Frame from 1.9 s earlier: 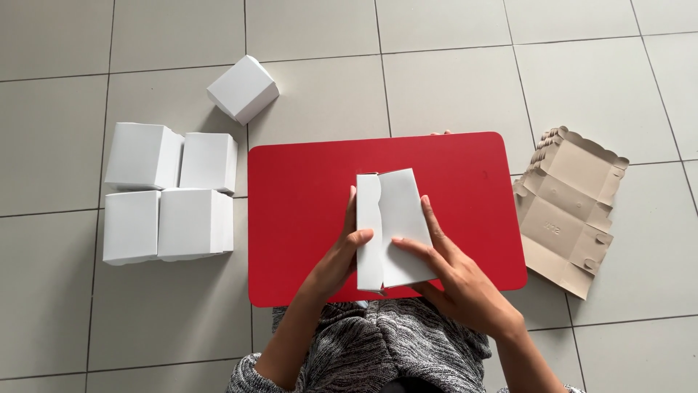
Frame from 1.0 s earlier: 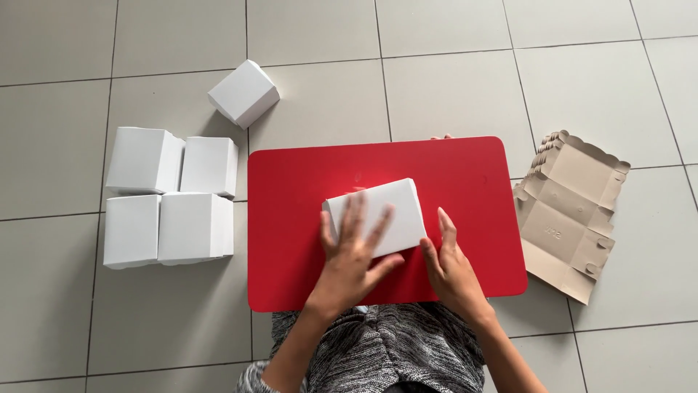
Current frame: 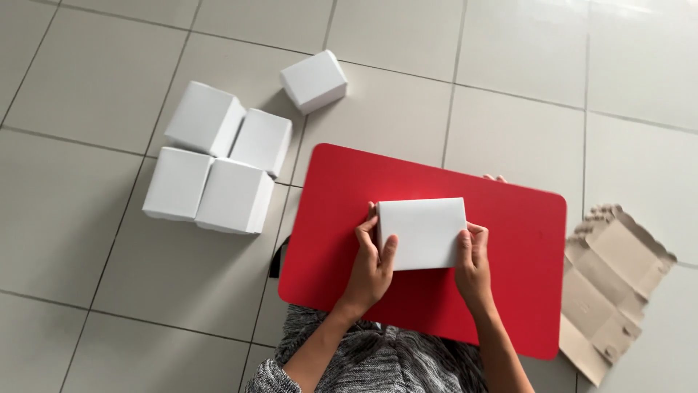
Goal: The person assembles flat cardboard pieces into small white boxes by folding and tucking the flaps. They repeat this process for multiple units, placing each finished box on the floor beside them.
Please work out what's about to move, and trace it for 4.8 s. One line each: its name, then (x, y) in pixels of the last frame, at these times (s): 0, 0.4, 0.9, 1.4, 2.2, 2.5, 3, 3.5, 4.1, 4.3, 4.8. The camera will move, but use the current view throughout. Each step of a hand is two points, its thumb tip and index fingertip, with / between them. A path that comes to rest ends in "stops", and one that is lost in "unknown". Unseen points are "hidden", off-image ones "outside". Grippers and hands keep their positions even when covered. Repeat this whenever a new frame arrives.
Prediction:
folded white cardboard box: (421, 233) (377, 192) (347, 138) (387, 140) (250, 120) stops
white and brown scalloped cardboard box blank: (609, 290) (609, 290) (609, 290) (609, 290) (609, 290) (609, 290) (609, 290) (609, 290) (609, 290) (610, 272) (621, 270)
left hand: (395, 238)/(378, 215) (336, 213)/(308, 183) (327, 168)/(291, 135) (385, 192)/(370, 158) (412, 192)/(418, 167) (501, 229)/(516, 205) (545, 299)/(566, 297) (531, 295)/(537, 296) (524, 300)/(524, 295) (525, 297)/(518, 294) (525, 303)/(528, 295)
right hand: (472, 233)/(465, 228) (396, 167)/(395, 171) (357, 92)/(349, 85) (412, 114)/(412, 97) (418, 191)/(425, 172) (518, 235)/(536, 218) (536, 333)/(554, 300) (545, 323)/(552, 309) (542, 327)/(553, 305) (545, 331)/(554, 309) (556, 339)/(558, 316)

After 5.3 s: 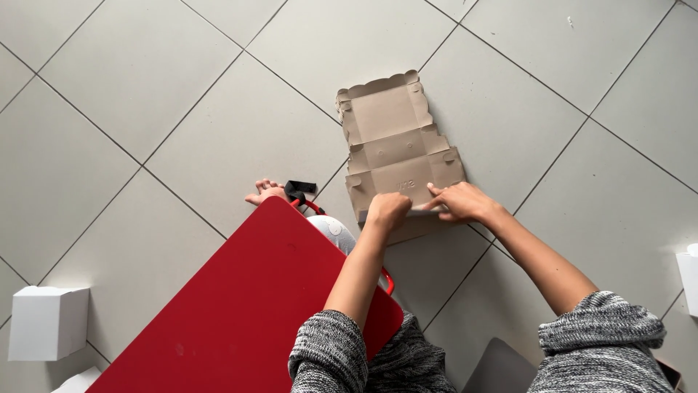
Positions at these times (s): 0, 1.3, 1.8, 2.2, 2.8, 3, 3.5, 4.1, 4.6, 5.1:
white and brown scalloped cardboard box blank: (399, 153) (540, 98) (213, 387) (210, 380) outside outside (210, 392) (223, 342) (222, 339) (225, 348)
left hand: (402, 212)/(403, 212) (357, 161)/(367, 148) (161, 360)/(168, 332) outside outside outside outside (255, 342)/(224, 317) (236, 349)/(220, 318) (237, 367)/(224, 334)
right hand: (443, 219)/(429, 210) (499, 192)/(513, 214) outside/(315, 387) (316, 386)/(297, 360) (299, 390)/(268, 353) outside/(291, 367) (322, 337)/(317, 331) (270, 335)/(234, 324) (267, 317)/(240, 293) (206, 321)/(181, 273)

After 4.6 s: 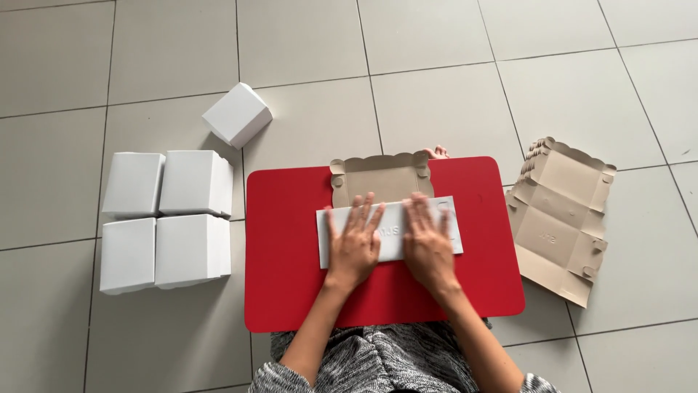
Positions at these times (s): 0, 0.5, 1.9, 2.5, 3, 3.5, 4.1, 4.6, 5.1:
white and brown scalloped cardboard box blank: (387, 216) (387, 223) (384, 229) (388, 227) (393, 233) (385, 233) (381, 240) (367, 233) (368, 229)
left hand: (376, 234)/(384, 205) (371, 245)/(383, 216) (358, 211)/(354, 182) (349, 186)/(350, 183) (362, 186)/(368, 183) (396, 239)/(385, 223) (410, 253)/(399, 263) (412, 263)/(416, 259) (411, 269)/(415, 253)
right hand: (406, 233)/(405, 202) (367, 199)/(387, 155) (412, 203)/(410, 181) (419, 200)/(424, 172) (431, 210)/(443, 180) (453, 225)/(453, 228) (440, 249)/(439, 251) (427, 261)/(430, 265) (417, 263)/(426, 267)

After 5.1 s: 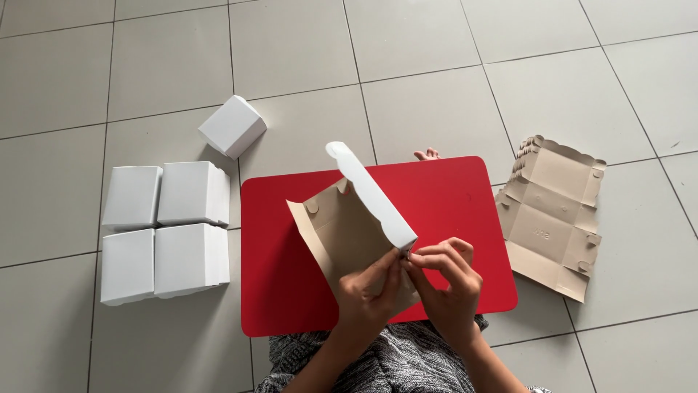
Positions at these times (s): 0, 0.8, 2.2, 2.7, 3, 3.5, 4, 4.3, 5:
white and brown scalloped cardboard box blank: (356, 229) (371, 241) (349, 262) (352, 259) (355, 258) (360, 252) (374, 249) (381, 226) (374, 212)
left hand: (399, 267)/(402, 251) (363, 294)/(365, 300) (405, 280)/(413, 256) (402, 281)/(398, 263) (410, 291)/(395, 274) (417, 302)/(419, 271) (412, 299)/(434, 300) (365, 296)/(375, 289) (400, 280)/(412, 248)
right hand: (405, 261)/(413, 264) (465, 211)/(460, 177) (400, 280)/(411, 284) (405, 281)/(410, 280) (411, 277)/(417, 278) (415, 276)/(419, 276) (427, 295)/(422, 298) (387, 296)/(383, 294) (473, 205)/(488, 189)

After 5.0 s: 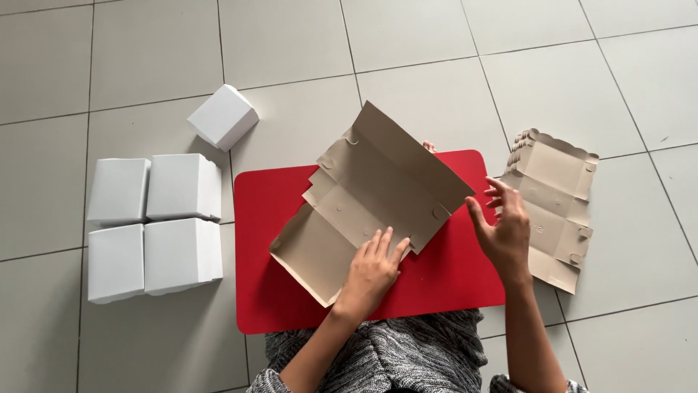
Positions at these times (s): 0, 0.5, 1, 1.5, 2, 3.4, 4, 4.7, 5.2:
white and brown scalloped cardboard box blank: (369, 205) (367, 203) (365, 200) (343, 223) (337, 214) (332, 220) (336, 222) (340, 217) (337, 207)
left hand: (396, 273)/(407, 241) (372, 257)/(397, 226) (374, 255)/(399, 229) (377, 297)/(386, 251) (371, 261)/(367, 267) (369, 254)/(377, 246) (374, 259)/(377, 246) (383, 270)/(380, 230) (363, 251)/(366, 247)
right hand: (469, 198)/(484, 181) (463, 170)/(464, 166) (449, 197)/(452, 148) (381, 271)/(368, 249) (379, 284)/(386, 268) (384, 256)/(383, 261) (388, 255)/(388, 256) (384, 253)/(398, 245) (384, 253)/(385, 249)

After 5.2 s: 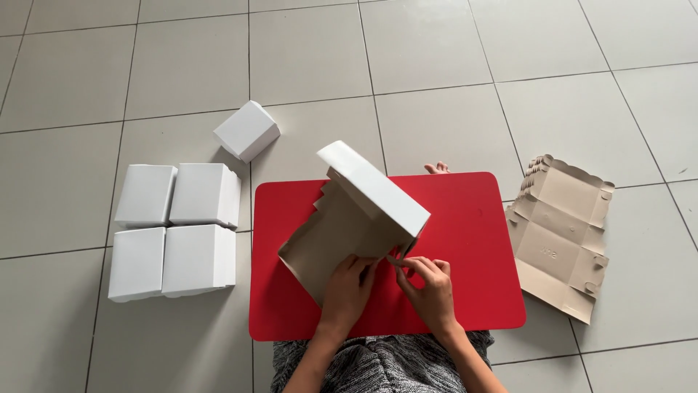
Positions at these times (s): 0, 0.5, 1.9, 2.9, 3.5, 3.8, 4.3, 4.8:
white and brown scalloped cardboard box blank: (352, 222) (348, 221) (358, 226) (394, 253) (393, 250) (388, 247) (378, 249) (376, 257)
left hand: (376, 266)/(378, 263) (380, 254)/(381, 254) (392, 273)/(388, 262) (438, 308)/(431, 279) (410, 254)/(413, 254) (375, 217)/(393, 228) (395, 241)/(390, 232) (388, 254)/(386, 240)
right hand: (396, 270)/(397, 265) (396, 260)/(394, 261) (392, 277)/(391, 272) (456, 263)/(448, 228) (437, 244)/(437, 228) (435, 242)/(435, 227) (398, 309)/(393, 242) (392, 259)/(400, 235)

